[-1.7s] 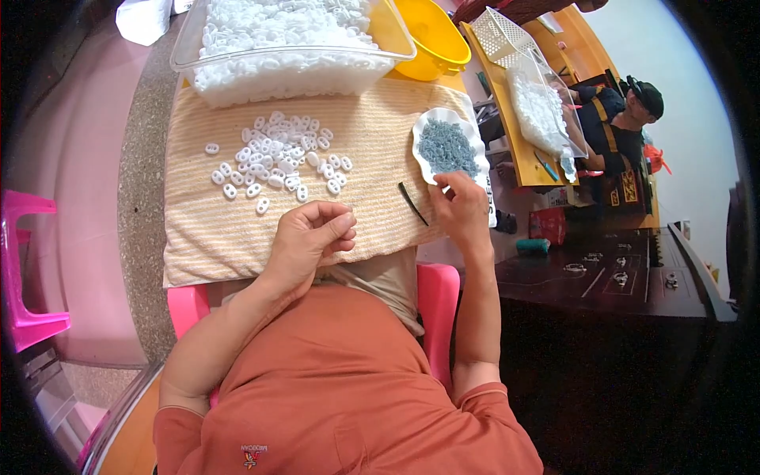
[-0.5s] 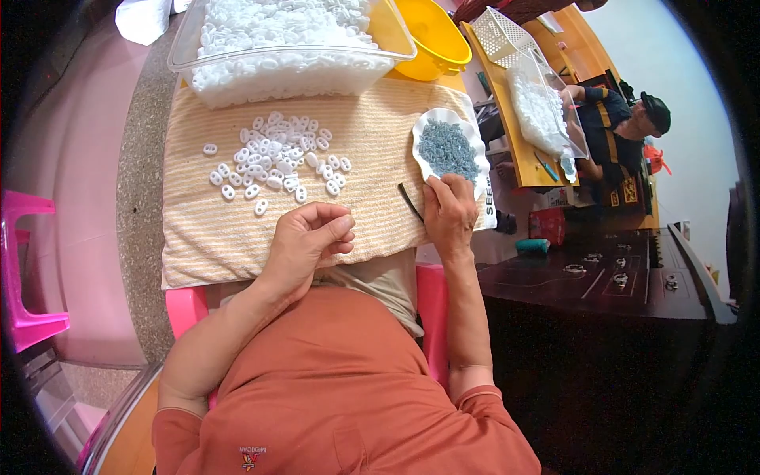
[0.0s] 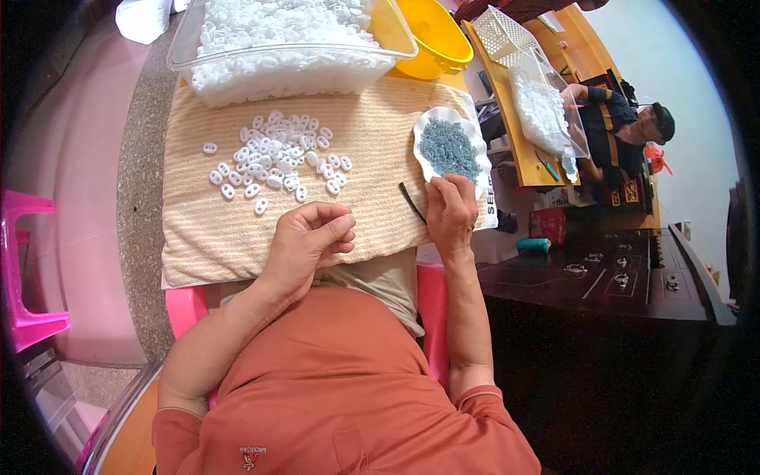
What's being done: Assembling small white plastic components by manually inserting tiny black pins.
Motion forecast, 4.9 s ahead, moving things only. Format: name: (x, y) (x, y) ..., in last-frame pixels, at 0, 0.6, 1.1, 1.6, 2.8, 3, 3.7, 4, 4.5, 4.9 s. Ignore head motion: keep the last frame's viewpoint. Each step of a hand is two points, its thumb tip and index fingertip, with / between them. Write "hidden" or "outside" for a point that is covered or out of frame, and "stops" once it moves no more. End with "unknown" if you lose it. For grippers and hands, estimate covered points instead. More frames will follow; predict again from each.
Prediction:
small white plastic insert: hidden hidden hidden hidden hidden hidden hidden (358, 240) (357, 229) (356, 221)
left hand: (348, 218)/(347, 216) (354, 228)/(358, 222) (357, 225)/(365, 228) (356, 227)/(363, 232) (352, 229)/(352, 231) (354, 227)/(353, 234) (355, 224)/(354, 233) (355, 224)/(355, 233) (351, 217)/(358, 227) (349, 222)/(352, 215)
right hand: (433, 186)/(437, 181) (409, 203)/(409, 201) (370, 227)/(367, 222) (370, 229)/(364, 226) (365, 225)/(359, 224) (367, 223)/(361, 226) (443, 172)/(445, 170) (367, 231)/(364, 216) (364, 224)/(362, 219) (370, 218)/(365, 217)

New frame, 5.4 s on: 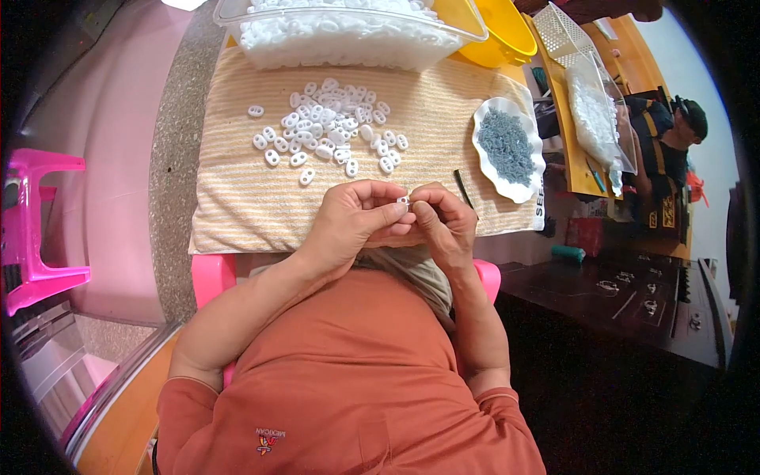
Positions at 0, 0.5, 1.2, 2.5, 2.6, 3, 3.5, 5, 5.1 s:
right hand: (417, 203)/(412, 204) (419, 203)/(413, 204) (419, 203)/(413, 204) (418, 202)/(411, 207) (418, 201)/(411, 205) (418, 202)/(411, 204) (416, 201)/(411, 206) (408, 148)/(414, 142) (412, 149)/(417, 143)

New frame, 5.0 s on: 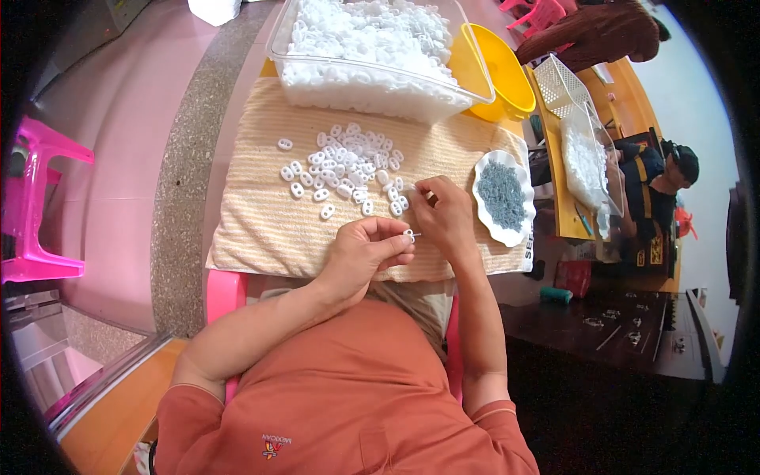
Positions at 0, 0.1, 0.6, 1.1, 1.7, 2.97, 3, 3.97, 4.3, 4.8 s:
white oval two-hole plastic shell: hidden hidden hidden hidden (426, 217) (423, 235) (423, 236) (426, 236) (424, 237) (420, 239)
right hand: (416, 193)/(421, 188) (419, 195)/(424, 189) (425, 200)/(425, 189) (433, 208)/(427, 196) (432, 227)/(427, 210) unknown

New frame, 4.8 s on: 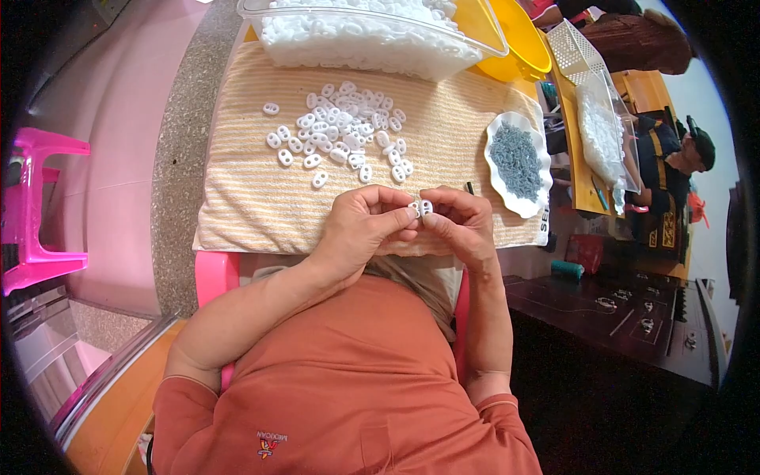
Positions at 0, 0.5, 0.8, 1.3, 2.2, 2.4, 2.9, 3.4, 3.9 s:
white oval two-hole plastic shell: (426, 208) (424, 209) (424, 210) (425, 212) (431, 217) (429, 219) (426, 225) (433, 215) hidden
left hand: (412, 210)/(411, 204) (413, 211)/(414, 203) (413, 211)/(415, 205) (413, 213)/(415, 207) (421, 216)/(418, 212) (418, 219)/(412, 219) (422, 226)/(416, 225) (413, 209)/(411, 215) (415, 216)/(414, 219)

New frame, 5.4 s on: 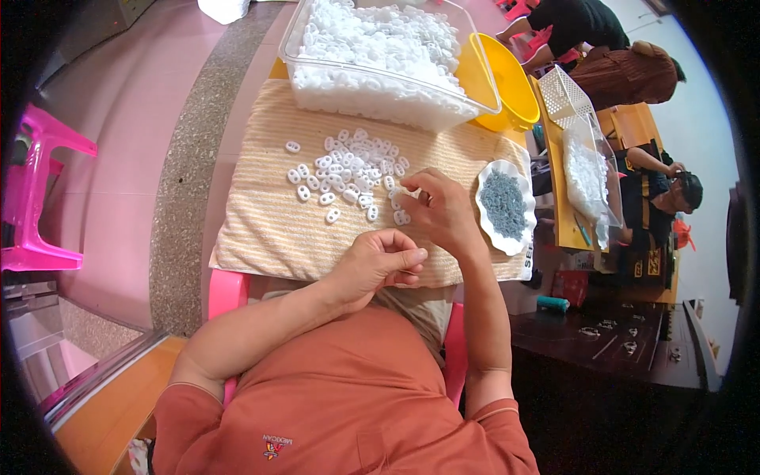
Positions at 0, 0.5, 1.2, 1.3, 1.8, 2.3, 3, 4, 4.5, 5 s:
small white plastic insert: hidden hidden (403, 203) (403, 211) (408, 239) hidden hidden hidden hidden hidden
left hand: (419, 251)/(415, 253) (420, 253)/(415, 253) (407, 231)/(408, 229) (404, 228)/(404, 224) (401, 232)/(404, 236) (411, 243)/(410, 241) (412, 251)/(414, 246) stops
right hand: (405, 199)/(408, 185) (382, 191)/(386, 181) (412, 204)/(414, 199) (412, 215)/(414, 215) (432, 238)/(434, 238) (499, 230)/(503, 226) (487, 242)/(498, 229) (490, 247)/(497, 235) (493, 247)/(497, 241) (495, 250)/(500, 246)

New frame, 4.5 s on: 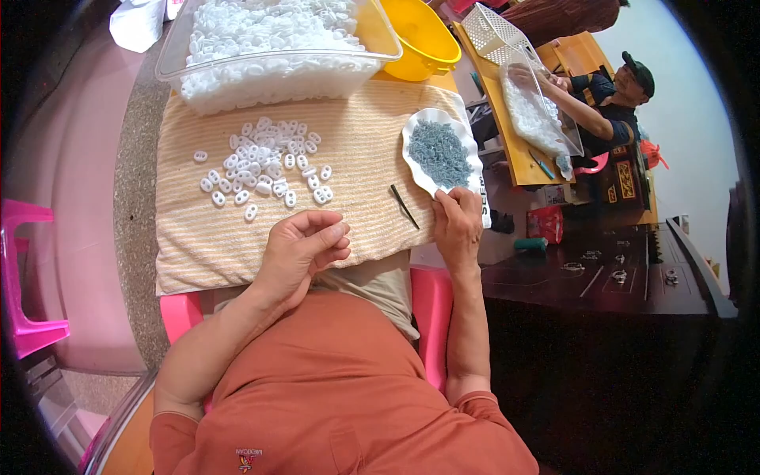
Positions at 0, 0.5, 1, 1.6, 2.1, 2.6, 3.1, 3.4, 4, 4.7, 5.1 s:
small white plastic insert: hidden hidden (348, 227) (345, 227) (346, 229) (348, 230) (347, 232) (344, 229) (346, 231) (344, 229) (321, 205)
tiny dark metal spring pin: hidden hidden hidden (351, 221) hidden hidden hidden hidden (351, 228) (350, 226) (329, 201)
left hand: (339, 226)/(339, 221) (339, 229)/(339, 223) (339, 227)/(343, 221) (338, 229)/(345, 221) (340, 231)/(345, 221) (340, 232)/(345, 221) (342, 233)/(347, 224) (342, 233)/(345, 225) (342, 232)/(345, 223) (340, 232)/(342, 224) (315, 211)/(315, 198)
right hand: (439, 202)/(441, 194) (441, 204)/(445, 199) (377, 221)/(373, 220) (357, 222)/(353, 224) (358, 225)/(353, 228) (359, 224)/(353, 232) (356, 229)/(352, 234) (354, 229)/(351, 233) (357, 225)/(352, 231) (358, 222)/(352, 228) (340, 210)/(332, 192)

